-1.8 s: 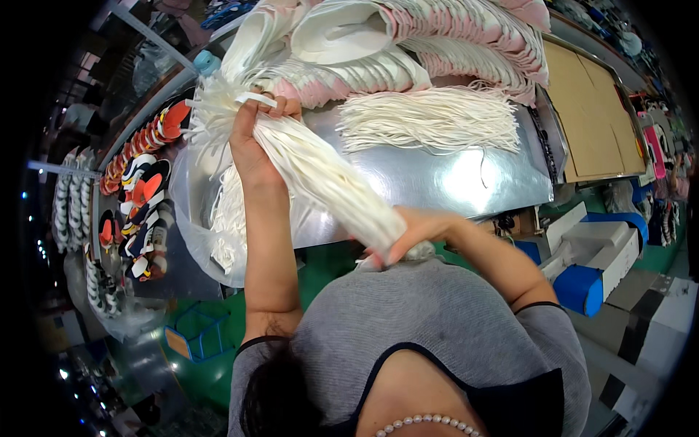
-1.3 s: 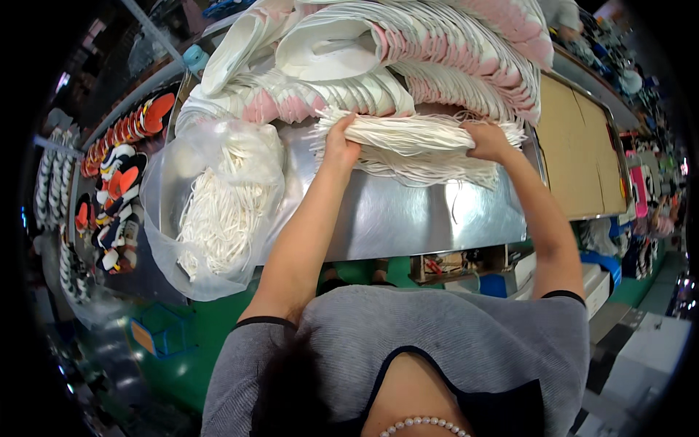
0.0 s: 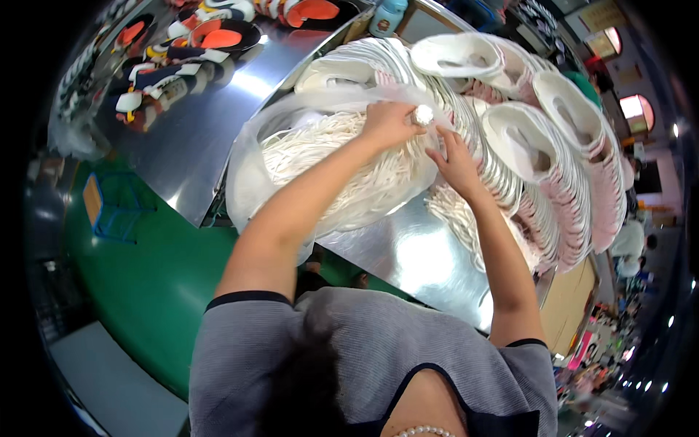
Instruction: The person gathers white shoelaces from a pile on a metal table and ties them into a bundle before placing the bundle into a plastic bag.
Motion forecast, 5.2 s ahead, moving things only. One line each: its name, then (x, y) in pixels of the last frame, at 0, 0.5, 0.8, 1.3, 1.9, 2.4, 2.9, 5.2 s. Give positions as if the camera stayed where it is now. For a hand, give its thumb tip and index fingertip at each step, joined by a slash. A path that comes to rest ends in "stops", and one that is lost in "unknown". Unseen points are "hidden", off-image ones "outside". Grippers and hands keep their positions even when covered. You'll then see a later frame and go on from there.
bundle of white shoelaces: (377, 164) (338, 65) (563, 120) (579, 240) (611, 50) (581, 263) (589, 287) hidden
clear plastic bag of shoelaces: (328, 164) (365, 197) (441, 312) stops
right hand: (428, 149)/(437, 125) (434, 156)/(441, 135) (487, 175)/(491, 157) (429, 314)/(453, 276) (508, 294)/(505, 286) (615, 293)/(639, 290) (661, 264)/(658, 246) (360, 269)/(355, 223)

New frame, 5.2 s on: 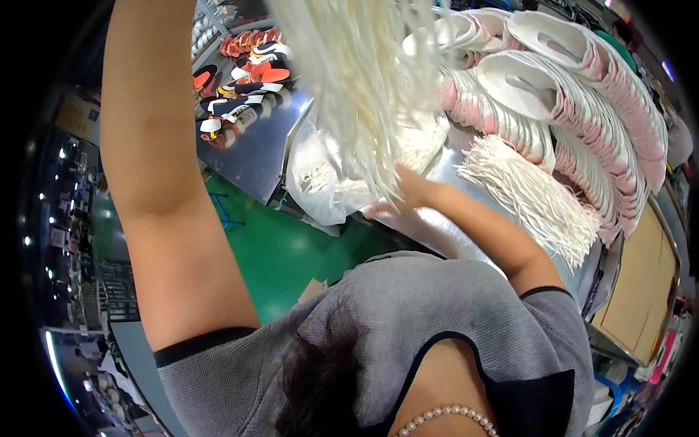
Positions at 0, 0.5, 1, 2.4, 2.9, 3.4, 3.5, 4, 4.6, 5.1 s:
bundle of white shoelaces: hidden hidden (297, 29) hidden hidden (282, 100) (353, 111) (437, 156) (471, 205) (468, 236)
right hand: (373, 209)/(370, 174) (432, 181)/(426, 177) (448, 178)/(441, 171) (384, 136)/(384, 105) (480, 80)/(472, 70) (453, 136)/(450, 128) (481, 86)/(475, 70) (450, 93)/(442, 90) (499, 197)/(502, 190) (558, 298)/(557, 299)

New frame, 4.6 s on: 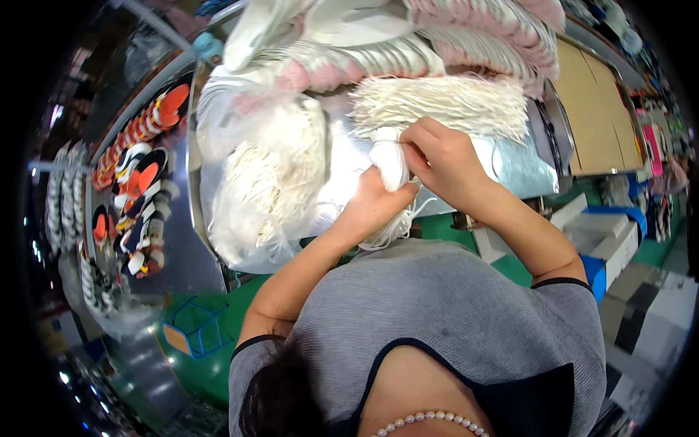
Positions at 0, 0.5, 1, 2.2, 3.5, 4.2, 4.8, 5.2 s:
bundle of white shoelaces: (390, 175) (408, 200) (417, 190) (382, 172) (341, 150) (384, 143) (337, 146) (369, 134)
left hand: (415, 185)/(410, 172) (419, 219)/(420, 214) (424, 194)/(426, 194) (413, 234)/(425, 202) (342, 102)/(339, 90) (360, 112)/(359, 113) (307, 87)/(326, 89) (360, 82)/(358, 77)
right hand: (412, 148)/(411, 140) (529, 184)/(529, 185) (509, 210)/(504, 208) (379, 112)/(346, 113) (387, 199)/(368, 186) (432, 129)/(409, 112) (380, 202)/(352, 189) (426, 173)/(407, 166)

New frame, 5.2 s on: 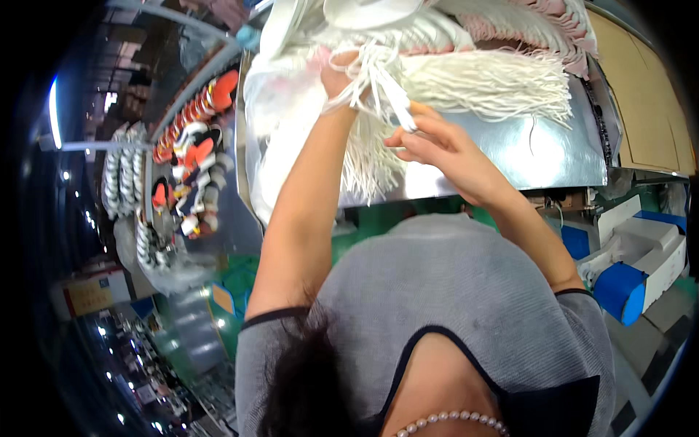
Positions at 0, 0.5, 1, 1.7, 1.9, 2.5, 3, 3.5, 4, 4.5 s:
bundle of white shoelaces: (371, 109) (381, 111) (340, 123) (366, 101) (366, 102) (350, 126) (364, 121) (343, 119) (344, 110) (343, 129)
left hand: (371, 62)/(371, 57) (374, 64)/(361, 56) (326, 78)/(317, 71) (340, 91)/(343, 75) (341, 90)/(341, 73) (326, 81)/(325, 73) (337, 99)/(343, 81) (319, 87)/(327, 74) (320, 91)/(328, 79) (329, 94)/(333, 83)
right hand: (406, 141)/(396, 135) (387, 93)/(383, 71) (401, 143)/(386, 134) (394, 96)/(395, 81) (403, 85)/(401, 74) (418, 106)/(403, 101) (408, 81)/(404, 82) (379, 143)/(376, 136) (379, 88)/(373, 81) (365, 131)/(369, 141)

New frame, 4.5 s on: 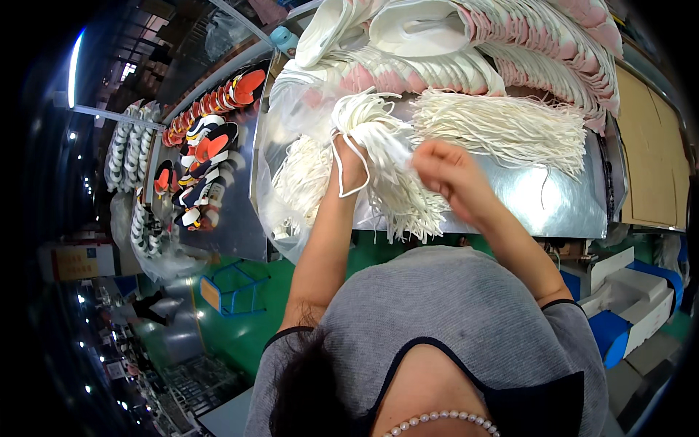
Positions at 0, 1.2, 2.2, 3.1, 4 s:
bundle of white shoelaces: (384, 158) (368, 125) (384, 139) (396, 157) (388, 156)
left hand: (373, 119)/(378, 108) (360, 105)/(372, 102) (354, 107)/(368, 96) (359, 113)/(380, 108) (350, 114)/(374, 106)
right hand: (411, 169)/(413, 180) (377, 194)/(373, 170) (421, 143)/(417, 137) (434, 124)/(431, 128) (441, 136)/(433, 132)

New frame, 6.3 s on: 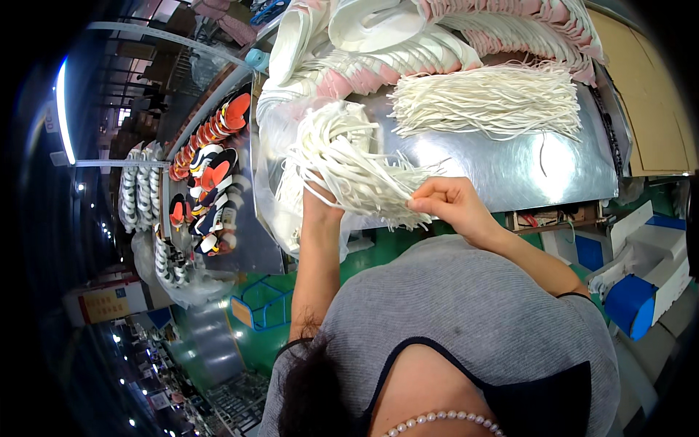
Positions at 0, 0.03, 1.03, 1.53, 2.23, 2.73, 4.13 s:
bundle of white shoelaces: (352, 166) (352, 165) (366, 177) (357, 179) (354, 170) (359, 168) (389, 183)
left hand: (314, 145)/(331, 131) (319, 147)/(335, 131) (366, 172)/(362, 151) (347, 159)/(343, 141) (323, 141)/(342, 129) (333, 153)/(342, 132) (385, 211)/(375, 173)
right hand: (416, 207)/(413, 206) (417, 204)/(413, 203) (429, 148)/(424, 156) (433, 178)/(424, 177) (424, 192)/(418, 199) (420, 146)/(409, 144) (453, 106)/(447, 93)

